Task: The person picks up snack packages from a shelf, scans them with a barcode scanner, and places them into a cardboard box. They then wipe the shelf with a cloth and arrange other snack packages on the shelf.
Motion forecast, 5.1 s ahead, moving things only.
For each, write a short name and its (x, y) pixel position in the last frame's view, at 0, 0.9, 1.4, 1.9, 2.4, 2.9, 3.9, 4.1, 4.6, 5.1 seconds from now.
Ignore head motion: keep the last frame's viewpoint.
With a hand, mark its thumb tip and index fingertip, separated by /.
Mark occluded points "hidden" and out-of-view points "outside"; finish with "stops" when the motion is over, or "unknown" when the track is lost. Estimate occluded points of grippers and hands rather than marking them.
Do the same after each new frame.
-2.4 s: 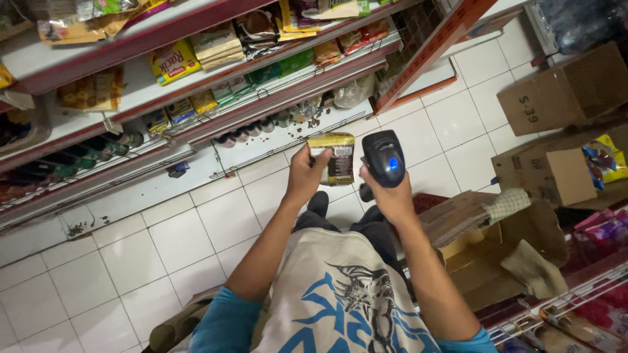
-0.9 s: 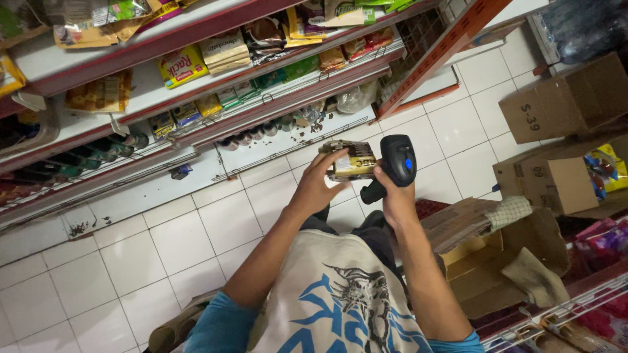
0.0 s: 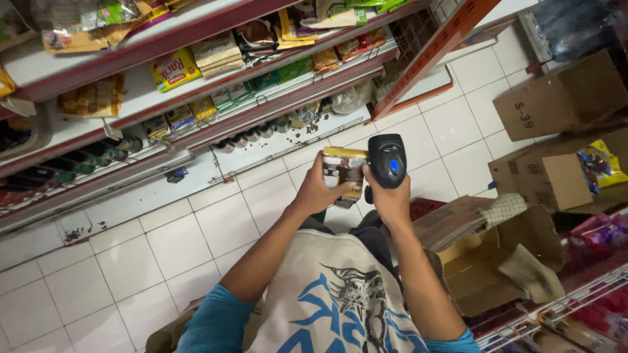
brown and yellow ABC coffee sachet strip: (344, 174) (328, 157) (335, 150) (317, 135) (319, 139) (343, 154) (461, 175) (468, 177) (478, 190) (489, 185)
black barcode scanner: (387, 162) (369, 181) (378, 159) (365, 183) (368, 193) (398, 178) (486, 235) (485, 234) (465, 247) hidden
left hand: (354, 184)/(338, 151) (337, 159)/(322, 139) (339, 167)/(323, 139) (327, 151)/(303, 126) (310, 126)/(305, 118) (323, 127)/(328, 126) (470, 169)/(458, 142) (475, 169)/(462, 144) (480, 194)/(478, 166) (489, 202)/(498, 169)
right hand: (365, 169)/(371, 171) (349, 195)/(354, 185) (357, 168)/(363, 169) (347, 198)/(351, 199) (356, 207)/(363, 196) (377, 187)/(387, 165) (471, 236)/(480, 231) (472, 236)/(480, 231) (459, 244)/(459, 251) (505, 213)/(506, 204)

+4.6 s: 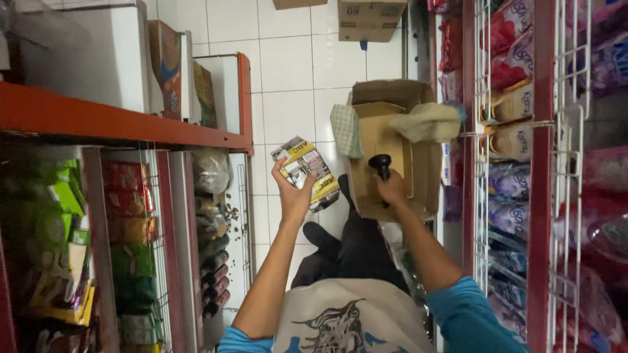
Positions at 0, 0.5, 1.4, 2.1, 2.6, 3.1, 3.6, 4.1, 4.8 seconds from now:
brown and yellow ABC coffee sachet strip: (308, 173) (300, 177) outside outside outside outside outside outside outside
left hand: (313, 175)/(285, 158) (311, 198)/(283, 171) outside outside outside unknown
right hand: (374, 174)/(382, 173) (338, 173)/(336, 156) outside outside unknown

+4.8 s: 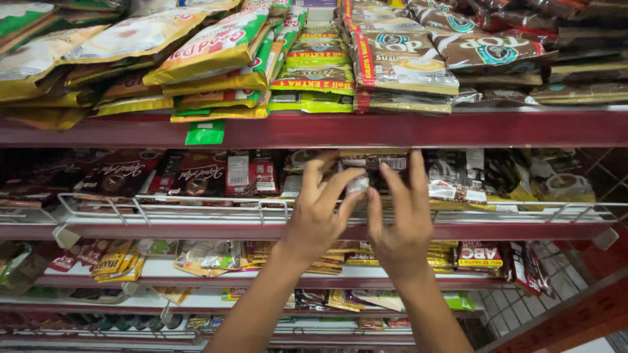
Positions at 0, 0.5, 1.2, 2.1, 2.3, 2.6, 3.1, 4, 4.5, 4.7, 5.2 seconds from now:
brown and yellow ABC coffee sachet strip: (368, 176) (364, 175) (369, 190) hidden hidden hidden hidden hidden hidden hidden hidden
left hand: (364, 197)/(363, 172) (358, 191)/(352, 182) (363, 226)/(361, 209) outside outside outside outside outside outside outside outside
right hand: (375, 192)/(387, 172) (375, 193)/(379, 185) (378, 223)/(387, 207) outside outside outside outside outside outside outside outside

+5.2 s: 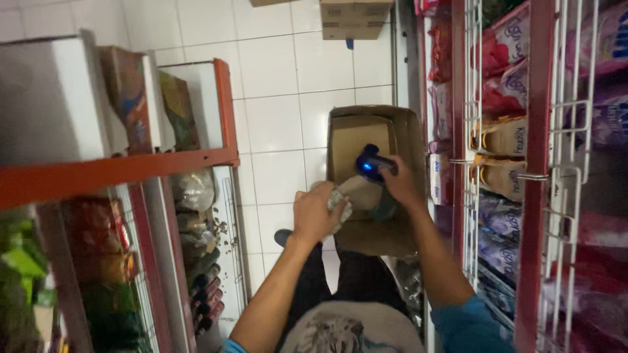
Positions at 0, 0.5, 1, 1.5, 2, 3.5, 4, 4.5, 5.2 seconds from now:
black barcode scanner: (374, 164) (365, 222) (313, 213) (307, 215) (359, 203) (294, 280) hidden hidden hidden
beige wiping cloth: (359, 192) outside outside (177, 317) (280, 284) outside outside outside hidden
blue spray bottle: (383, 208) (301, 245) (252, 254) (268, 210) (330, 206) hidden outside outside outside
pale green checkered cloth: (337, 204) outside outside outside (260, 342) hidden hidden hidden hidden
left hand: (345, 200)/(338, 189) (251, 260)/(242, 244) (193, 277)/(183, 264) (221, 238)/(210, 228) (285, 222)/(278, 209) (262, 286)/(251, 237) outside outside outside
right hand: (382, 168)/(386, 157) (390, 221)/(377, 195) (337, 176)/(309, 194) (328, 209)/(300, 195) (350, 204)/(350, 209) (289, 251)/(295, 241) (111, 293)/(117, 274) outside outside

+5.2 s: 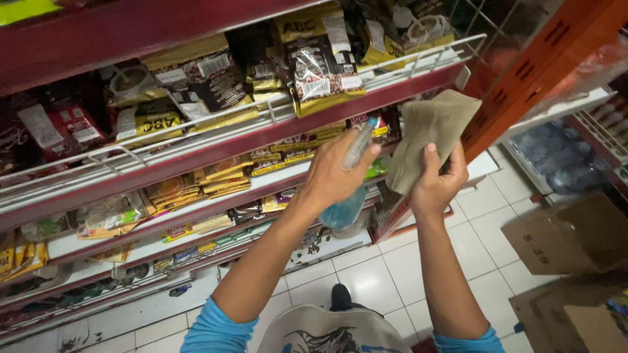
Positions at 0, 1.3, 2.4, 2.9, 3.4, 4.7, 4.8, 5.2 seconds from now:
beige wiping cloth: (430, 137) (98, 172) outside (60, 171) (17, 255) outside outside outside
blue spray bottle: (345, 196) (61, 271) outside (29, 288) (17, 318) outside stops
left hand: (376, 147)/(364, 144) (88, 231)/(77, 201) (11, 281)/outside (78, 237)/(80, 202) (62, 276)/(55, 256) outside outside outside
right hand: (430, 146)/(437, 128) (154, 188)/(113, 182) (35, 245)/outside (129, 184)/(89, 182) (115, 220)/(74, 217) outside outside outside

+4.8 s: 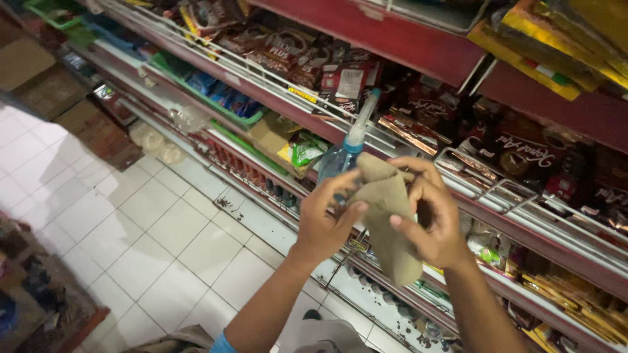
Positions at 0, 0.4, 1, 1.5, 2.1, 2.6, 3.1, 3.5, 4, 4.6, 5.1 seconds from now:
beige wiping cloth: (390, 216) (392, 178) (368, 99) (402, 156) stops
yellow and purple sachets: hidden hidden hidden hidden (325, 139) (325, 139) (324, 149) (323, 155) (328, 157) (361, 159) (375, 157)
small cardboard box of green sachets: (287, 144) (287, 144) (287, 144) (287, 144) (353, 170) (337, 171) (330, 179) (322, 180) (343, 188) stops
left hand: (367, 206)/(356, 181) (365, 146)/(366, 133) (344, 134)/(353, 117) (312, 164)/(318, 150) (317, 193)/(321, 184) (300, 201)/(299, 193) (301, 209)/(310, 183) (298, 214)/(305, 162) (319, 187)/(329, 152) (336, 181)/(355, 152) (353, 178)/(362, 152)
right hand: (395, 218)/(415, 214) (398, 199)/(435, 197) (370, 142)/(374, 128) (307, 189)/(313, 175) (322, 198)/(329, 191) (309, 211)/(326, 196) (332, 192)/(341, 163) (353, 190)/(346, 168) (351, 194)/(348, 167) (365, 194)/(375, 174) (380, 195)/(387, 175)

